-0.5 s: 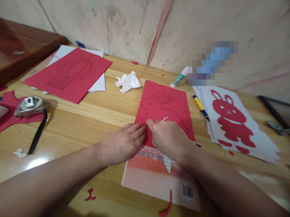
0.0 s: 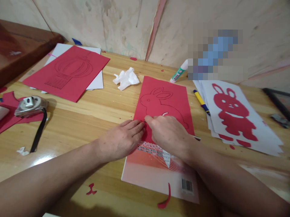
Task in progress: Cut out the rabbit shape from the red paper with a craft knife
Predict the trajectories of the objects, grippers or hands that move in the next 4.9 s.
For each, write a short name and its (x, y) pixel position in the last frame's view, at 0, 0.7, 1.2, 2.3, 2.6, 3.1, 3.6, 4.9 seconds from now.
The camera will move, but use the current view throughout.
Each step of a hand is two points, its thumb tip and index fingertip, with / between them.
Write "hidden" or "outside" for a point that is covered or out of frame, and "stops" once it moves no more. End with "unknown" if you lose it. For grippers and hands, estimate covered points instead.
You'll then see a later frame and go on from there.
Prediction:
slim metal craft knife: (174, 131) (174, 130) (175, 128) (171, 115) (171, 115) (170, 115) (170, 126) (170, 139)
right hand: (153, 125)/(149, 125) (153, 123)/(150, 126) (154, 123)/(151, 126) (160, 121)/(152, 124) (160, 121)/(152, 124) (162, 121)/(152, 125) (153, 121)/(152, 123) (151, 123)/(151, 125)

